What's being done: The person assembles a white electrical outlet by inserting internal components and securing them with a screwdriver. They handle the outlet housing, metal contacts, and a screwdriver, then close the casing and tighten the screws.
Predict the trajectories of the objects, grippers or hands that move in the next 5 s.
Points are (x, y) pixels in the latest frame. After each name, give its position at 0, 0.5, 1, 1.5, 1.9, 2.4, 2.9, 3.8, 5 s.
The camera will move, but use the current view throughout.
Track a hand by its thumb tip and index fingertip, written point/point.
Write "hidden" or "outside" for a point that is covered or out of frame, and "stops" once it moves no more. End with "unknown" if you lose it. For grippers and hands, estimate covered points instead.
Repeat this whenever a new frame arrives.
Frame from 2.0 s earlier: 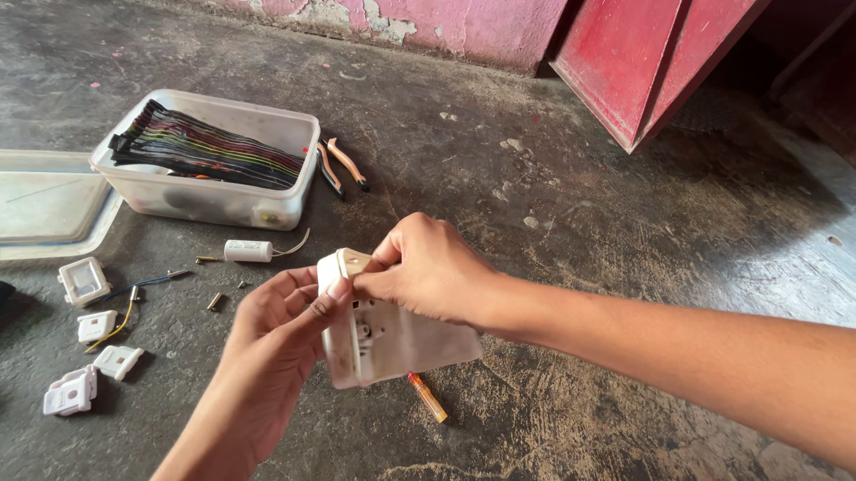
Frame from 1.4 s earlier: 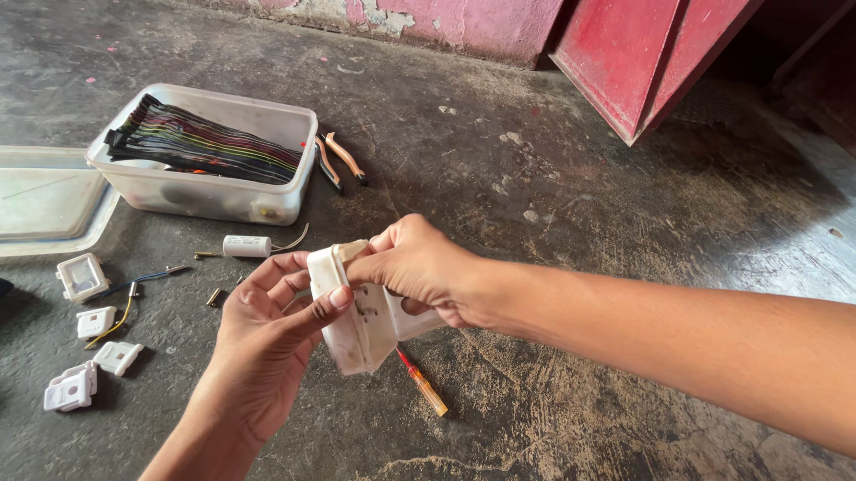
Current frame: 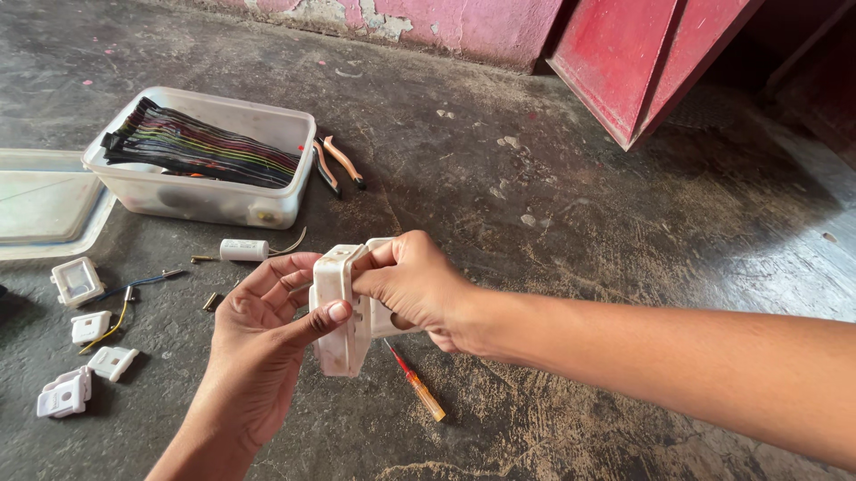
white hinged plastic outlet housing: (357, 307) (314, 338) (264, 365) (249, 353) (254, 360) (260, 354) (257, 350) (266, 329) (263, 329)
left hand: (344, 310)/(326, 262) (279, 325)/(275, 285) (222, 351)/(238, 322) (195, 347)/(230, 324) (211, 344)/(242, 323) (219, 348)/(240, 322) (225, 354)/(237, 322) (217, 349)/(215, 312) (229, 371)/(240, 346)
right hand: (349, 287)/(344, 286) (296, 311)/(302, 304) (246, 343)/(257, 332) (230, 329)/(244, 327) (237, 335)/(245, 326) (239, 339)/(249, 329) (234, 343)/(242, 333) (223, 376)/(248, 340) (236, 389)/(264, 374)

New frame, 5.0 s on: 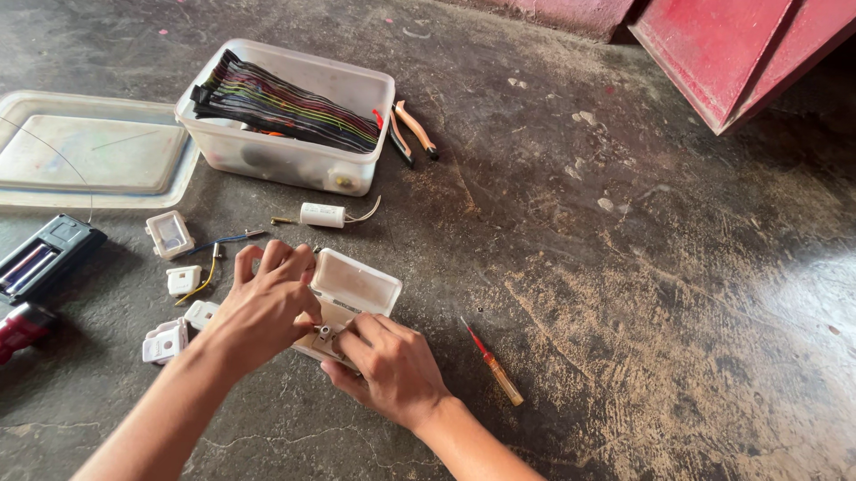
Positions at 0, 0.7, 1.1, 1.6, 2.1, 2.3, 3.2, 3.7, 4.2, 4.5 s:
white hinged plastic outlet housing: (344, 305) (342, 309) (343, 305) (344, 305) (345, 304) (345, 303) (326, 300) (282, 294) (250, 299) (210, 300)
left hand: (312, 342)/(321, 320) (310, 347)/(312, 320) (307, 344)/(323, 318) (318, 339)/(323, 319) (306, 337)/(316, 314) (312, 333)/(323, 313) (290, 335)/(288, 313) (237, 342)/(243, 330) (199, 358)/(199, 334) (177, 363)/(160, 332)
right hand: (322, 362)/(346, 349) (324, 363)/(342, 346) (321, 357)/(341, 346) (321, 358)/(339, 344) (321, 355)/(341, 345) (318, 355)/(339, 342) (300, 354)/(318, 345) (261, 361)/(265, 338) (213, 366)/(230, 341) (198, 350)/(203, 350)

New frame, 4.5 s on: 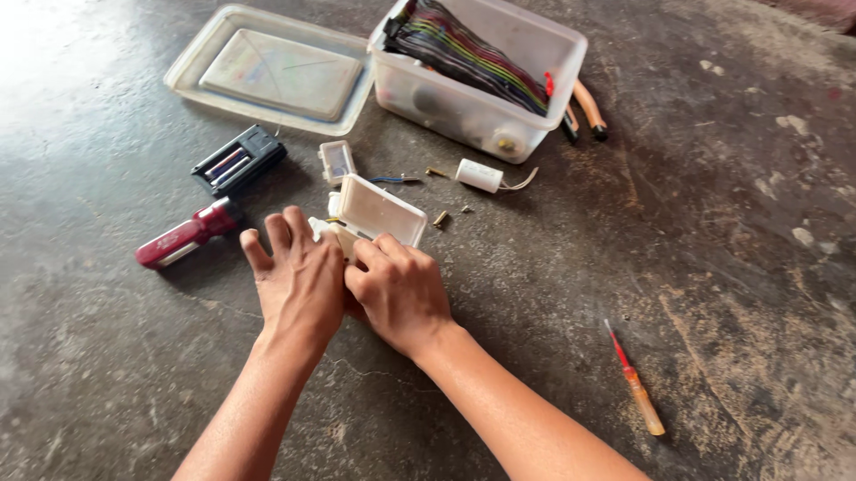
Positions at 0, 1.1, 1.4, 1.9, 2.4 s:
left hand: (332, 282)/(323, 250) (313, 266)/(307, 251) (312, 267)/(304, 244) (318, 263)/(317, 247) (319, 231)/(294, 198)
right hand: (355, 277)/(360, 278) (344, 268)/(350, 270) (340, 279)/(348, 271) (337, 278)/(344, 262) (335, 279)/(355, 277)

